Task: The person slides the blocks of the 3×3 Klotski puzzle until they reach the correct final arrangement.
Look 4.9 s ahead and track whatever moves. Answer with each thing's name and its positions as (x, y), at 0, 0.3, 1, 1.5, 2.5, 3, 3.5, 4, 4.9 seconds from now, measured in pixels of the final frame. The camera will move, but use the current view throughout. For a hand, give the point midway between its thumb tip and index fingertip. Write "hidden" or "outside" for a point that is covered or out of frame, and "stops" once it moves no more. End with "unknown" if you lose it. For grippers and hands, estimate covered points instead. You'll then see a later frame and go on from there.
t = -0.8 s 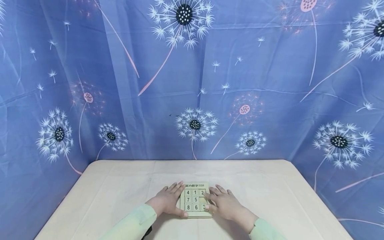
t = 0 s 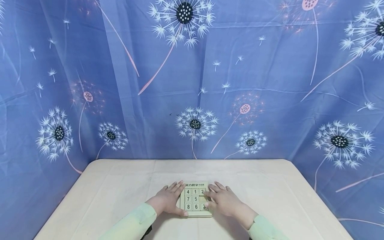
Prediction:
number 3 puzzle tile: (203, 207) (203, 207) (203, 207) (203, 207) (204, 206) (203, 204) (203, 203) (203, 201) (203, 199)
right hand: (207, 199) (209, 200) (209, 209) (209, 216) (208, 219) (207, 217) (207, 215) (206, 213) (206, 211)

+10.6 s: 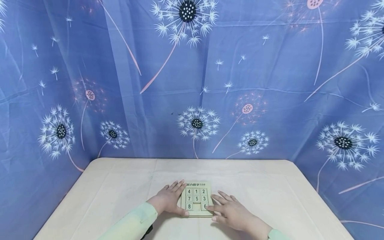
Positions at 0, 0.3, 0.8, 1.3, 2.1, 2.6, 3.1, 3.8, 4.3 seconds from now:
right hand: (210, 214) (209, 212) (200, 210) (194, 215) (197, 216) (200, 215) (202, 215) (202, 215) (199, 206)

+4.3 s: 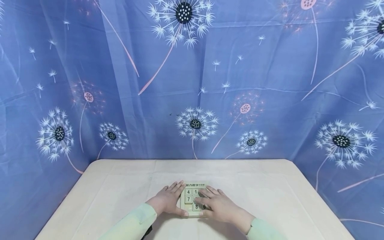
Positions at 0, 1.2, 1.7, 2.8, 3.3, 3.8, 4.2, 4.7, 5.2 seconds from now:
number 7 puzzle tile: (188, 199) (188, 200) hidden hidden (189, 206) stops

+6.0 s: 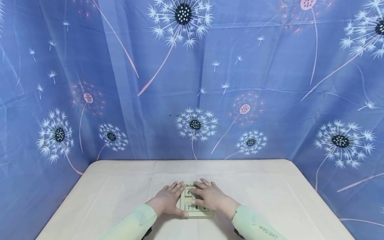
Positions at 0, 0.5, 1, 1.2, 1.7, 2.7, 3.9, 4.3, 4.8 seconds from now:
right hand: (192, 197) (193, 198) (193, 200) (193, 200) (193, 202) (193, 204) (201, 197) stops

